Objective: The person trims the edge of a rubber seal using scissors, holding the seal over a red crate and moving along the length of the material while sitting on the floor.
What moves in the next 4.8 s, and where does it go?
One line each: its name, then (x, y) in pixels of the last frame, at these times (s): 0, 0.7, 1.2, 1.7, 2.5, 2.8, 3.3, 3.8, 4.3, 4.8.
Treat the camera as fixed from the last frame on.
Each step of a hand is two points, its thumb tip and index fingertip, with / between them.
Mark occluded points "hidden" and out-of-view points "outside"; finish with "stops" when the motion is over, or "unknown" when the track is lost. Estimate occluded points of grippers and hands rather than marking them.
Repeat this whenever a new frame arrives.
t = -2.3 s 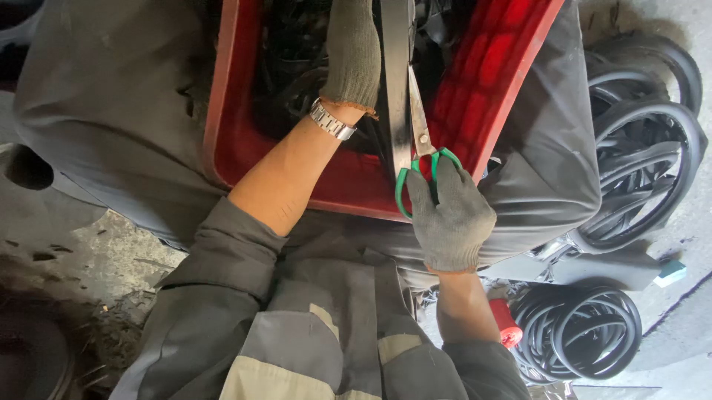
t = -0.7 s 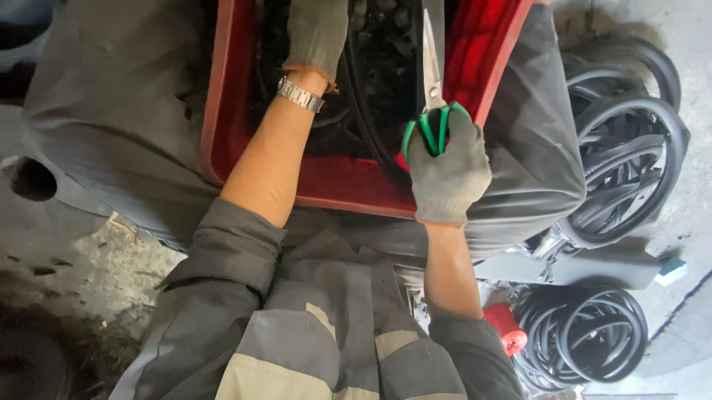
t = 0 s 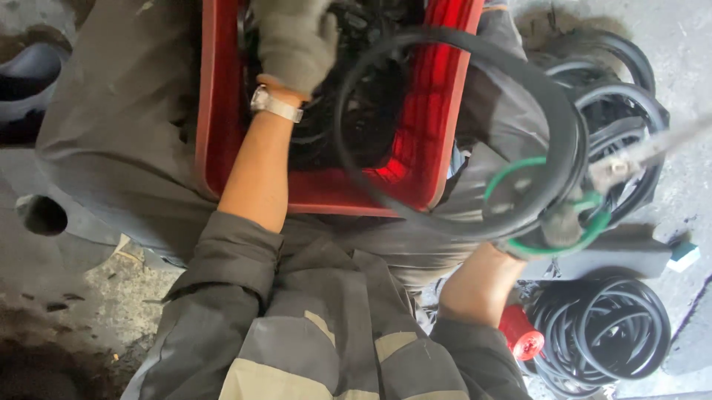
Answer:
green-handled scissors: (606, 172) (665, 271) hidden hidden (477, 50) (485, 11) outside (672, 175) (480, 114) (469, 106)
black rubber seal ring: (458, 133) (520, 166) (541, 142) (589, 29) (628, 52) (628, 52) (628, 52) hidden hidden hidden
black rubber seal ring: (606, 150) (606, 150) (606, 150) (606, 150) (606, 150) (398, 18) (467, 24) (471, 104) (408, 90) (392, 77)
right hand: (526, 175)/(531, 156) (608, 159)/(611, 142) (651, 100)/(659, 84) (679, 39)/(688, 33) (469, 62)/(473, 71) (479, 14)/(475, 27) outside (578, 197)/(649, 120) (428, 131)/(449, 111) (419, 128)/(429, 117)

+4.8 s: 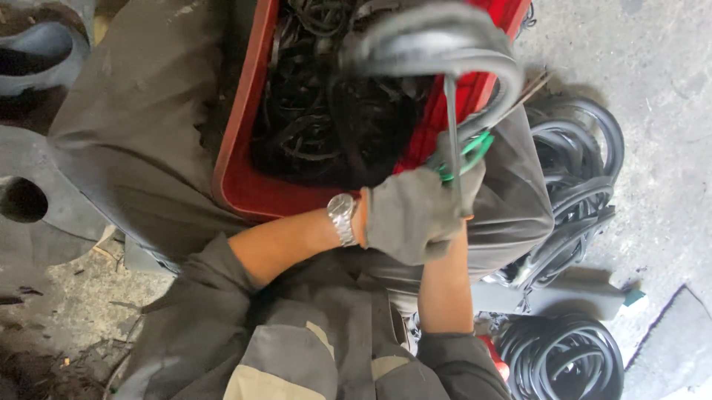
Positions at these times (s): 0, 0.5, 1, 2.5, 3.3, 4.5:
green-handled scissors: (487, 131) (491, 177) (484, 188) (587, 95) (568, 112) (543, 125)
black rubber seal ring: (428, 94) (399, 113) (391, 112) (461, 109) (460, 128) (449, 143)
left hand: (443, 241)/(435, 230) (389, 109)/(369, 108) (392, 87)/(362, 62) (360, 217)/(347, 207) (438, 201)/(455, 178) (399, 152)/(406, 135)
right hand: (438, 146)/(447, 137) (432, 204)/(446, 164) (427, 222)/(439, 171) (521, 108)/(536, 102) (544, 120)/(530, 121) (519, 134)/(510, 130)

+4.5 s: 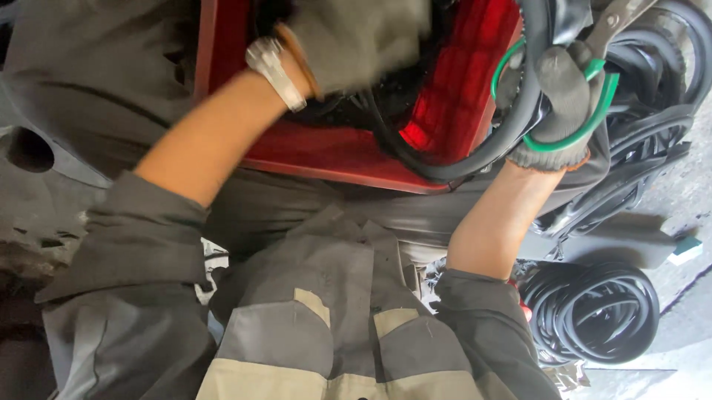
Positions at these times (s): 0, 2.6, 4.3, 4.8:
green-handled scissors: (595, 44) (558, 49) (465, 82) (491, 150)
black rubber seal ring: (462, 78) (438, 57) (392, 75) (391, 64)
left hand: (398, 92)/(407, 69) outside (424, 119)/(413, 100) unknown
right hand: (558, 59)/(546, 54) (556, 79)/(480, 53) (419, 120)/(417, 97) (431, 171)/(438, 126)

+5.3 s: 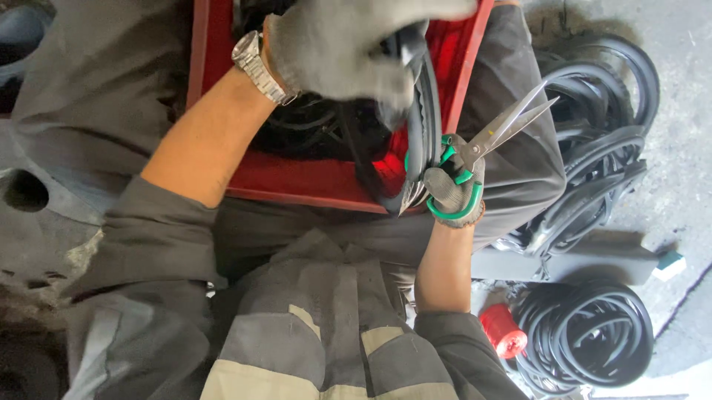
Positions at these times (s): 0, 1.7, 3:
green-handled scissors: (472, 152) (492, 246) (476, 167)
black rubber seal ring: (395, 111) (401, 136) (404, 97)
left hand: (411, 79)/(432, 20) outside/(362, 3) (425, 26)/(384, 18)
right hand: (427, 176)/(434, 147) (446, 220)/(446, 193) (433, 185)/(427, 145)

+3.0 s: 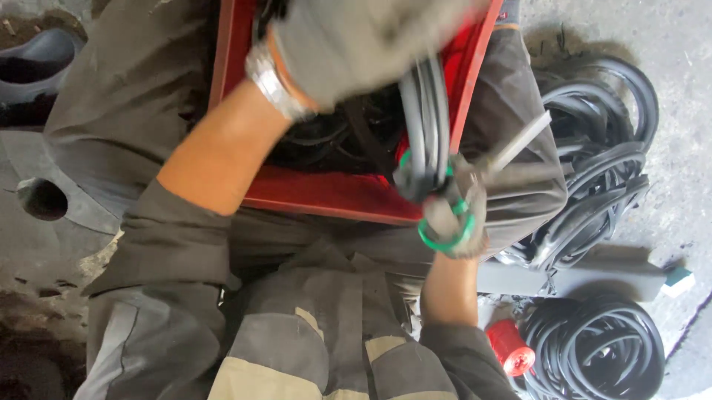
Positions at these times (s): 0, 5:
green-handled scissors: (476, 178) (486, 206)
black rubber seal ring: (406, 111) (417, 135)
left hand: (426, 46)/(388, 39) (402, 53)/(415, 43)
right hand: (435, 195)/(428, 156) (449, 222)/(457, 193)

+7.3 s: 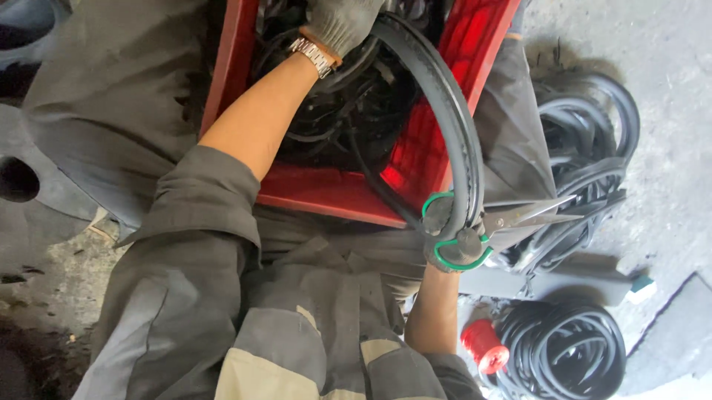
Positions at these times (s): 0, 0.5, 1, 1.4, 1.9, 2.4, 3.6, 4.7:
green-handled scissors: (492, 226) (496, 236) (645, 310) (653, 274) (573, 232) (550, 212) (461, 166) (408, 196)
black rubber seal ring: (414, 128) (413, 131) (522, 170) (533, 139) (462, 131) (453, 119) (380, 92) (388, 113)
right hand: (462, 236)/(449, 207) (465, 233)/(453, 213) (544, 256)/(538, 235) (557, 228)/(556, 207) (499, 224)/(501, 205) (480, 207)/(487, 189) (424, 170)/(427, 169) (393, 217)/(412, 206)

